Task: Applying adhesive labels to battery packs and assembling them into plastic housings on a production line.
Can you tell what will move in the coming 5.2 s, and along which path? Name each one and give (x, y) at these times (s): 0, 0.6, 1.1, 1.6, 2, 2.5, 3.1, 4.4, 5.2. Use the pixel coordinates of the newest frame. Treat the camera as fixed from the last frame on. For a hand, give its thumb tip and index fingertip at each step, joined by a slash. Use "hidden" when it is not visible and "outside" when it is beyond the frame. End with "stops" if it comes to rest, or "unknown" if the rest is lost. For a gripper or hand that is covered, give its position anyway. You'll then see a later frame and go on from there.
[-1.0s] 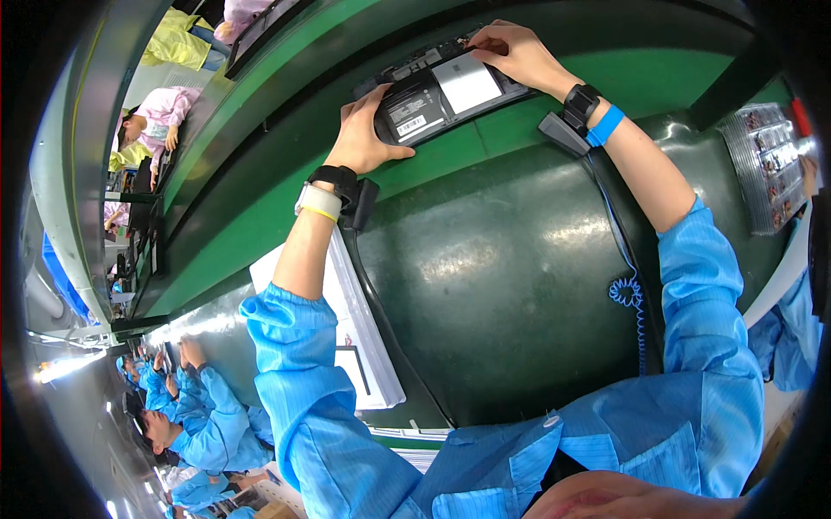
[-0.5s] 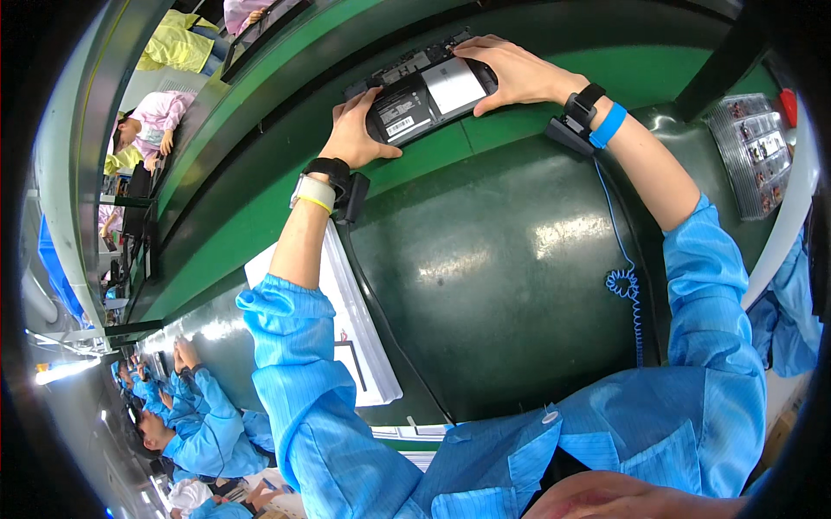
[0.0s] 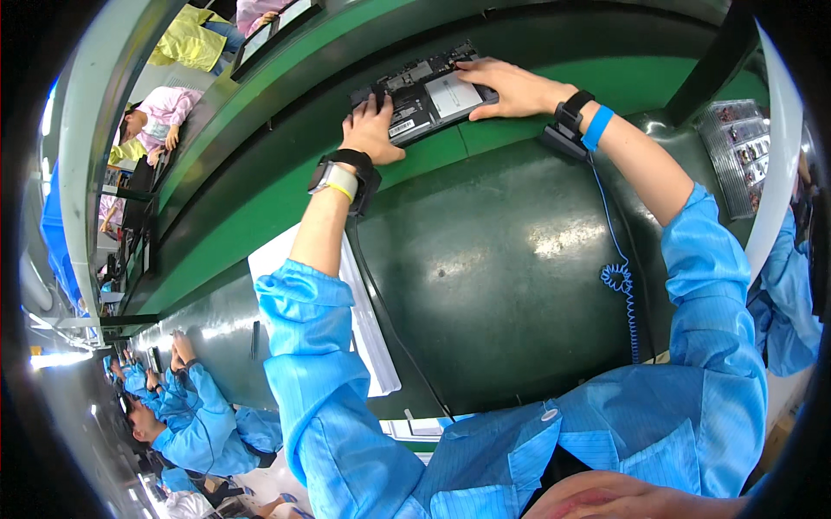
labelled black and silver battery pack: (430, 105) (406, 128) (397, 138) (411, 133) (414, 124) (400, 126) (359, 230) stops
left hand: (401, 154)/(385, 98) (438, 129)/(402, 91) (432, 128)/(403, 85) (414, 138)/(373, 101) (406, 145)/(376, 103) (411, 147)/(379, 100) (409, 135)/(359, 98) (315, 411)/(319, 413) (356, 411)/(349, 410)
right hand: (473, 115)/(456, 74) (437, 128)/(426, 86) (423, 126)/(419, 86) (417, 128)/(412, 89) (415, 129)/(409, 91) (411, 132)/(403, 94) (429, 142)/(414, 103) (489, 241)/(463, 216) (430, 401)/(429, 394)

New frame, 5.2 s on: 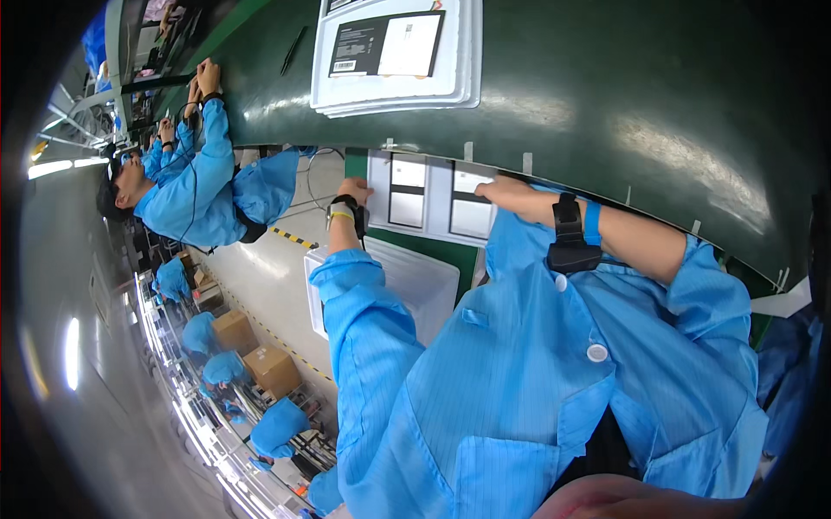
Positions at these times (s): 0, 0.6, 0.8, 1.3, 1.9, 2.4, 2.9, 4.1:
white plastic tray with two unlabelled batteries: (435, 197) (426, 214) (417, 246) (513, 136) (714, 126) stops
left hand: (376, 189)/(368, 186) (350, 196)/(348, 199) (328, 227)/(329, 226) (341, 48)/(341, 38) outside unknown
right hand: (476, 190)/(475, 186) (485, 199)/(477, 196) (484, 253)/(474, 241) (613, 232)/(605, 198) (711, 296)/(690, 288) unknown

